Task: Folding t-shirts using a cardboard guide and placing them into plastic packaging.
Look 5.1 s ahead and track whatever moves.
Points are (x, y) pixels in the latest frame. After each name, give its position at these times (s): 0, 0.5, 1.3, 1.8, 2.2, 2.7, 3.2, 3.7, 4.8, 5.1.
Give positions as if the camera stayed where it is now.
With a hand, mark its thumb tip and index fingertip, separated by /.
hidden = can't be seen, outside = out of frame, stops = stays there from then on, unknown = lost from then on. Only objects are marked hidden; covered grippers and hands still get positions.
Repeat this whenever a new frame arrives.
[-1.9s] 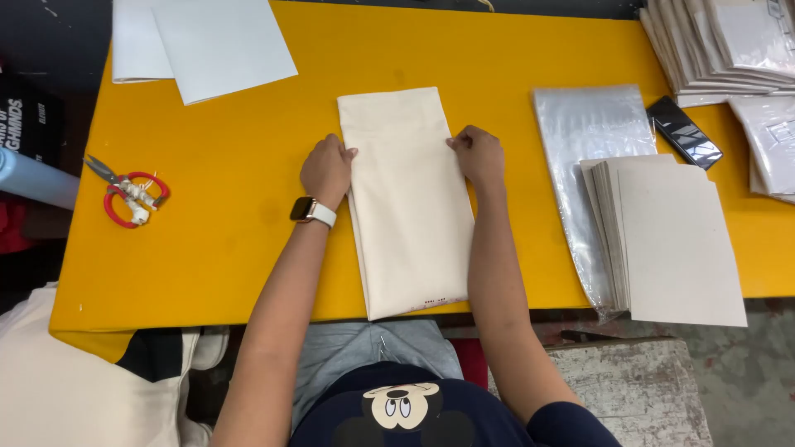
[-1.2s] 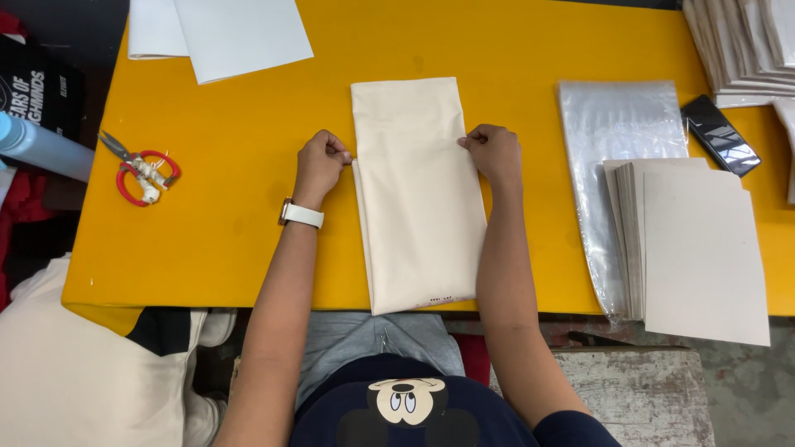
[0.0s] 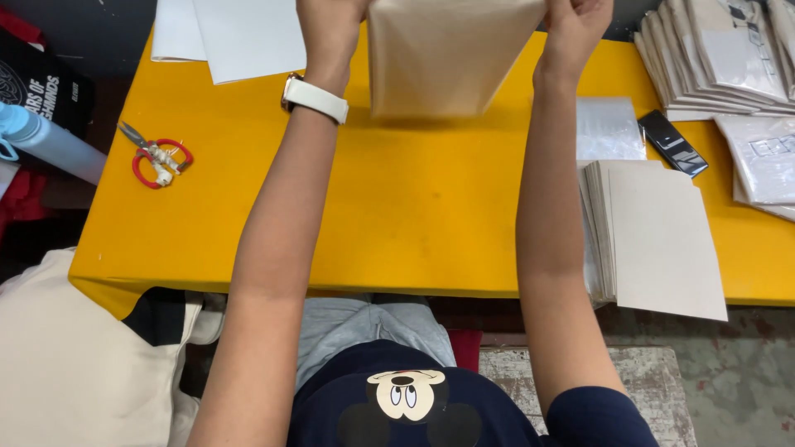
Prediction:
cream t-shirt with hang tag: (445, 50) (443, 180) (443, 181) (444, 190) (447, 171) stops
left hand: (379, 5)/(343, 9) (402, 241)/(401, 227) (436, 214)/(426, 198) (440, 219)/(446, 203) (457, 186)/(453, 190) (445, 210)/(448, 207) (494, 210)/(497, 204) (445, 255)/(444, 251) (395, 246)/(395, 233) (394, 244)/(394, 233)
right hand: outside (488, 260)/(487, 251) (448, 266)/(438, 240) (446, 271)/(444, 252) (430, 228)/(431, 222) (447, 234)/(444, 230) (507, 226)/(510, 214) (468, 265)/(449, 251) (406, 244)/(409, 244) (405, 242)/(406, 242)

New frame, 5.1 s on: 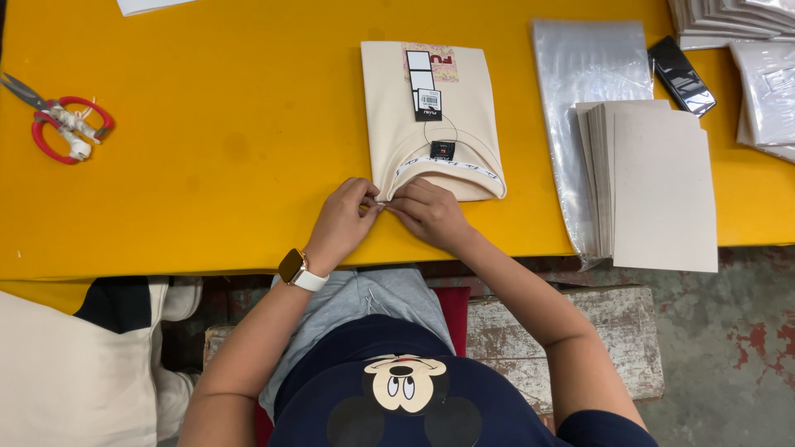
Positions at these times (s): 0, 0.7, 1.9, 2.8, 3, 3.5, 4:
cream t-shirt with hang tag: (432, 122) (432, 121) (430, 123) (460, 138) stops
folded white paper sheet: (152, 5) (152, 5) (152, 5) outside outside outside outside
left hand: (378, 207)/(376, 195) (374, 199)/(364, 182) (403, 198)/(425, 166) outside (224, 3)/(227, 2) outside outside
right hand: (390, 206)/(391, 206) (394, 204)/(394, 201) (469, 246)/(454, 222) (486, 167)/(503, 151) (482, 164)/(505, 148) (484, 169)/(502, 153) (486, 170)/(506, 157)

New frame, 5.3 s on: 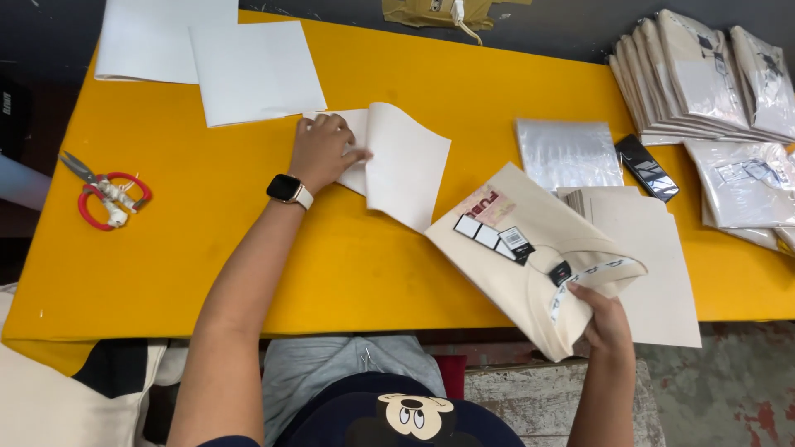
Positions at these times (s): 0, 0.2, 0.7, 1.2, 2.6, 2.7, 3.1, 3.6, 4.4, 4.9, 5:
cream t-shirt with hang tag: (534, 255) (533, 234) (476, 280) (464, 242) (439, 226) (440, 226) (443, 226) (441, 227) stops
folded white paper sheet: (388, 161) (415, 163) (387, 194) (352, 186) (356, 177) (391, 153) (405, 210) (409, 215) (408, 228) (410, 193) (412, 215)
clear plastic bag: hidden hidden hidden hidden hidden hidden hidden hidden (561, 172) (572, 159) (549, 148)
left hand: (368, 152)/(352, 145) (406, 138)/(416, 136) (398, 218)/(393, 189) (380, 203)/(389, 187) (335, 190)/(325, 177) (385, 193)/(385, 188) (439, 244)/(437, 247) (444, 253)/(447, 248) (511, 141)/(508, 136) (522, 127)/(526, 129) (499, 112)/(502, 108)
right hand: (568, 285)/(573, 266) (561, 270)/(553, 256) (513, 300)/(521, 282) (502, 259)/(507, 239) (438, 225)/(450, 216) (451, 207)/(469, 209) (431, 215)/(447, 207) (418, 232)/(427, 200) (422, 224)/(434, 193) (442, 223)/(444, 212) (426, 218)/(434, 204)

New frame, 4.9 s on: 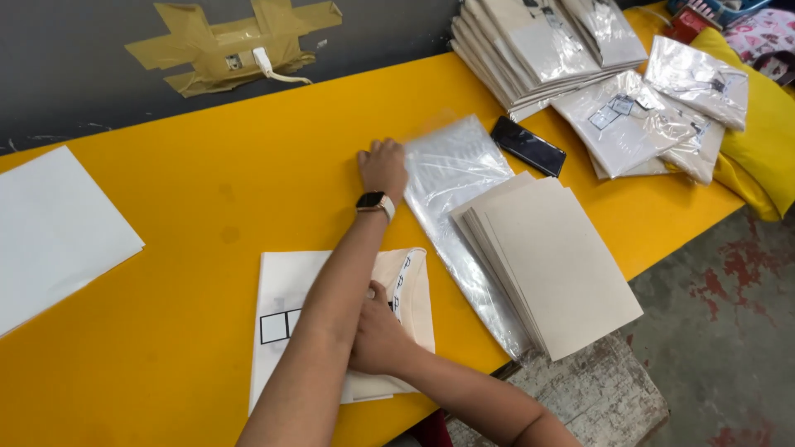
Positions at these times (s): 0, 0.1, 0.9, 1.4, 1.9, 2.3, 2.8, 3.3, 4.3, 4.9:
cream t-shirt with hang tag: (348, 325) (351, 323) (347, 320) (349, 318) (279, 364) (284, 374) (284, 374) (284, 374) (275, 385) (293, 438)
folded white paper sheet: (292, 310) (308, 331) (305, 322) (309, 312) (242, 331) (247, 337) (247, 337) (249, 333) (234, 353) (252, 406)
clear plastic bag: (455, 180) (427, 179) outside (4, 309) outside (28, 305) (88, 223) (172, 246) (150, 328) (186, 400)
left hand: (393, 162)/(399, 161) (362, 157)/(364, 150) (248, 264)/(226, 235) (71, 368)/(69, 366) (100, 423)/(77, 337) (117, 320)/(134, 308) (86, 240)/(95, 235) (175, 290)/(183, 293) (147, 419)/(156, 415) outside
right hand: (339, 337)/(336, 325) (319, 340)/(322, 316) (316, 349)/(307, 299) (345, 375)/(319, 299) (250, 401)/(266, 332) (238, 364)/(254, 314) (191, 166)/(176, 170) (292, 296)/(278, 279) (278, 338)/(262, 323) outside/(337, 399)

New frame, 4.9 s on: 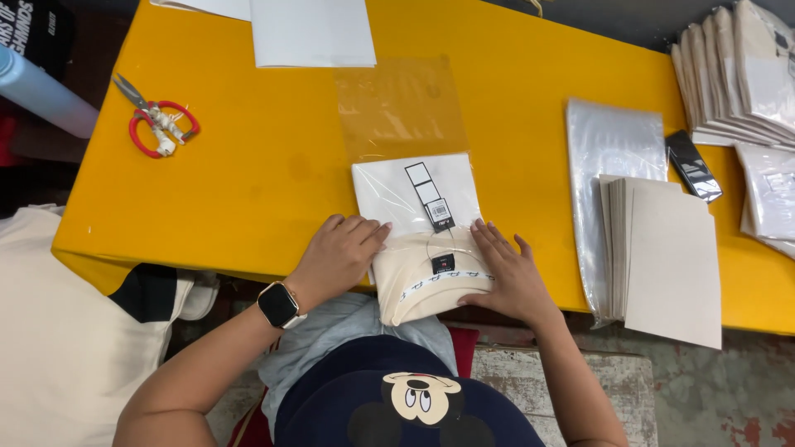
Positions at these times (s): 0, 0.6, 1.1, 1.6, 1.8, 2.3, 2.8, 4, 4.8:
cream t-shirt with hang tag: (422, 238) (417, 170) (407, 168) (404, 184) (411, 163) (421, 166) (432, 213) (478, 81) (461, 114)
folded white paper sheet: (416, 195) (408, 135) (389, 132) (391, 144) (399, 126) (387, 152) (421, 251) (473, 66) (462, 95)
clear plastic bag: (407, 149) (412, 152) (402, 156) (406, 179) (423, 192) (455, 181) (439, 191) (478, 94) (458, 149)
left hand: (381, 244)/(388, 231) (391, 256)/(401, 243) (460, 258)/(480, 232) (461, 294)/(490, 273) (464, 316)/(505, 295) (355, 176)/(339, 155) (445, 185)/(448, 149) (410, 109)/(420, 104) (412, 157)/(407, 142)
right hand: (456, 307)/(470, 229) (474, 231)/(490, 206) (479, 280)/(469, 252) (459, 236)/(437, 222) (450, 214)/(420, 196) (637, 269)/(618, 246) (457, 182)/(465, 150) (547, 127)/(547, 130) (491, 190)/(497, 182)

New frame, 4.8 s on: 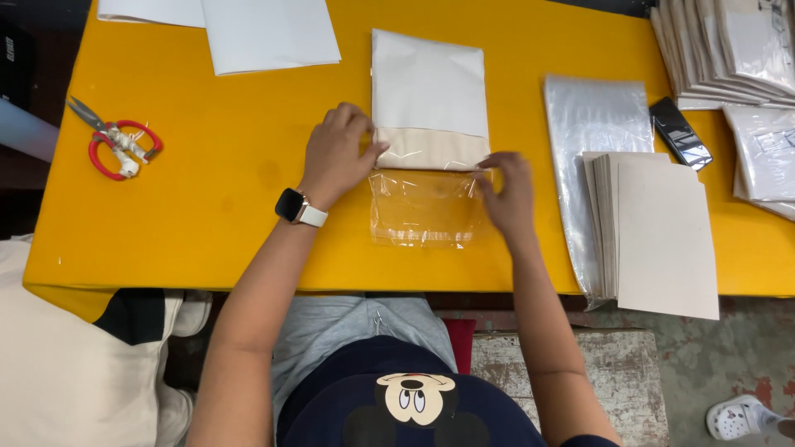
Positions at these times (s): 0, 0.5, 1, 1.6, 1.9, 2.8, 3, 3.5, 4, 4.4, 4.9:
cream t-shirt with hang tag: (430, 102) (427, 102) (421, 114) (416, 116) (419, 117) (420, 122) (420, 121) (419, 114) (428, 111) (433, 125) (426, 174)
folded white paper sheet: (429, 82) (425, 84) (419, 100) (414, 100) (416, 103) (418, 110) (418, 108) (417, 102) (427, 93) (431, 106) (424, 156)
clear plastic bag: (430, 139) (428, 138) (421, 148) (416, 150) (418, 151) (416, 161) (417, 160) (421, 153) (430, 150) (431, 161) (429, 209)
thin adhesive backing strip: (425, 236) (425, 236) (431, 234) (435, 241) (427, 240) (431, 244) (433, 245) (521, 287) hidden hidden hidden
left hand: (383, 152)/(376, 137) (406, 180)/(413, 142) (396, 189)/(406, 148) (399, 186)/(405, 143) (398, 188)/(405, 148) (398, 187)/(407, 149) (399, 187)/(407, 148) (399, 188)/(408, 147) (368, 150)/(379, 118) (393, 212)/(405, 181) (362, 297)/(396, 259)
right hand: (468, 178)/(474, 169) (380, 232)/(379, 225) (369, 241)/(366, 235) (364, 240)/(361, 237) (380, 270)/(381, 269) (366, 242)/(363, 238) (361, 241)/(361, 241) (551, 331)/(551, 332) (539, 231)/(538, 208) (487, 218)/(472, 196) (491, 278)/(478, 258)

